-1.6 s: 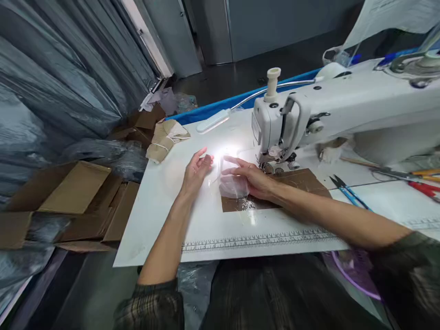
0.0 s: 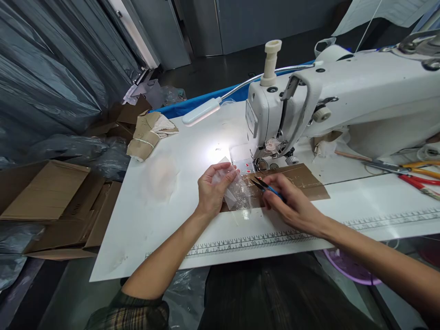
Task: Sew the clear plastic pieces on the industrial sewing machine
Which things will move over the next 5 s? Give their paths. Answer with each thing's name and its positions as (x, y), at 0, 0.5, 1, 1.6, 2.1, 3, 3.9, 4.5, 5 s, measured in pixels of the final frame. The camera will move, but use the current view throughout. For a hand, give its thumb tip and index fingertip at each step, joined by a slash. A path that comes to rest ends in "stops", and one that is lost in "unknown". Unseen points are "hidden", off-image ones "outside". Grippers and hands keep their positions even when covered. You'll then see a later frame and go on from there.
clear plastic piece: (234, 189) (231, 188) (233, 187) (233, 187) (236, 187) (234, 189) (235, 189) (235, 191) (221, 178)
blue thread snips: (269, 189) (247, 177) (244, 176) (244, 174) (244, 173) (242, 175) (240, 175) (239, 175) (275, 197)
left hand: (239, 174)/(230, 167) (236, 171)/(227, 165) (237, 172)/(228, 166) (238, 173)/(230, 166) (239, 175)/(230, 167) (235, 172)/(226, 166) (237, 173)/(227, 168) (237, 174)/(228, 168) (217, 156)/(207, 154)
right hand: (265, 193)/(263, 190) (249, 171)/(252, 194) (246, 171)/(251, 195) (246, 170)/(250, 194) (247, 169)/(251, 192) (243, 171)/(246, 190) (242, 173)/(243, 194) (239, 173)/(245, 193) (249, 202)/(242, 191)

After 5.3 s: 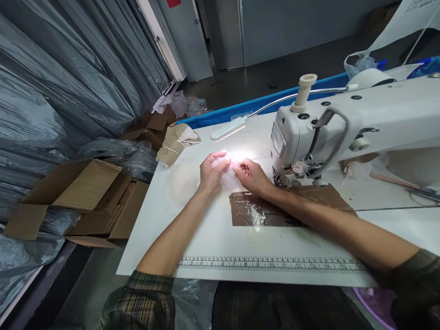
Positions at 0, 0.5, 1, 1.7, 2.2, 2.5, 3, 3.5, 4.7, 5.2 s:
clear plastic piece: (231, 178) (234, 170) (233, 173) (233, 171) (233, 172) (235, 172) (235, 172) (235, 176) (260, 210) (273, 218)
left hand: (235, 160)/(227, 155) (236, 158)/(232, 151) (238, 159)/(233, 153) (238, 157)/(233, 153) (234, 157)/(230, 153) (237, 158)/(231, 152) (238, 158)/(232, 154) (239, 161)/(233, 155) (259, 207)/(256, 192) (271, 232)/(272, 234)
right hand: (232, 168)/(233, 169) (240, 154)/(238, 155) (238, 159)/(241, 161) (239, 156)/(242, 160) (240, 157)/(243, 162) (238, 157)/(241, 159) (240, 157)/(247, 163) (239, 160)/(243, 164) (281, 216)/(285, 221) (296, 211)/(301, 215)

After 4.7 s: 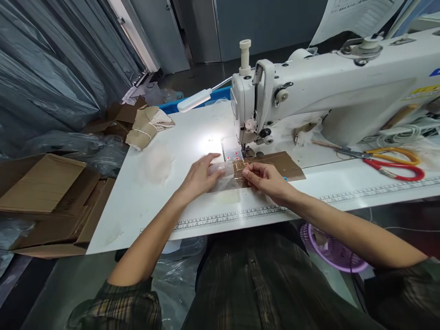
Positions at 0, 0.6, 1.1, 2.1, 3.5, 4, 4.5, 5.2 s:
clear plastic piece: (225, 172) (238, 180) (235, 183) (233, 179) (234, 165) (232, 172) (236, 170) (237, 171)
blue thread snips: hidden hidden (256, 182) hidden (304, 165) stops
left hand: (225, 171)/(223, 159) (236, 191)/(238, 194) (230, 187)/(229, 191) (235, 180)/(230, 174) (242, 172)/(242, 177) (250, 190)/(248, 193) (236, 179)/(232, 175) (237, 188)/(237, 189)
right hand: (240, 171)/(246, 178) (253, 167)/(258, 172) (259, 182)/(259, 180) (279, 174)/(270, 170) (276, 205)/(281, 212) (249, 164)/(241, 165) (257, 156)/(248, 154) (255, 167)/(242, 163)

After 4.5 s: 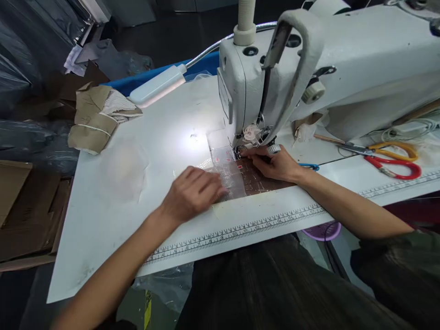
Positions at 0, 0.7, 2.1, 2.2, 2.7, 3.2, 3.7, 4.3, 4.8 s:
left hand: (230, 196)/(224, 191) (231, 205)/(231, 205) (232, 169)/(229, 164) (234, 169)/(231, 162) (232, 168)/(234, 157) (232, 170)/(235, 156) (233, 171)/(235, 157) stops
right hand: (252, 159)/(241, 156) (250, 172)/(234, 166) (251, 179)/(237, 180) (251, 178)/(237, 179) (251, 176)/(236, 174) (250, 176)/(235, 173) (250, 176)/(236, 174) stops

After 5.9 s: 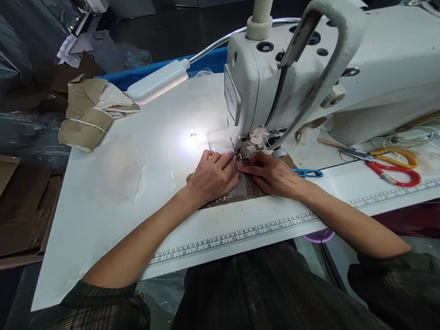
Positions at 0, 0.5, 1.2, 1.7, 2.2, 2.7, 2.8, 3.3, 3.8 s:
clear plastic piece: (236, 177) (235, 169) (235, 169) (236, 168) (230, 159) (225, 154) (225, 153) (224, 152) (222, 149)
left hand: (237, 175)/(237, 164) (234, 166)/(231, 155) (236, 189)/(237, 186) (240, 185)/(239, 186) (241, 194)/(240, 189) (237, 191)/(239, 181) (237, 190)/(239, 179) (236, 187)/(240, 172) (236, 184)/(238, 166)
right hand: (252, 175)/(238, 170) (258, 168)/(243, 164) (254, 169)/(241, 170) (253, 173)/(237, 168) (253, 175)/(239, 174) (250, 171)/(237, 165) stops

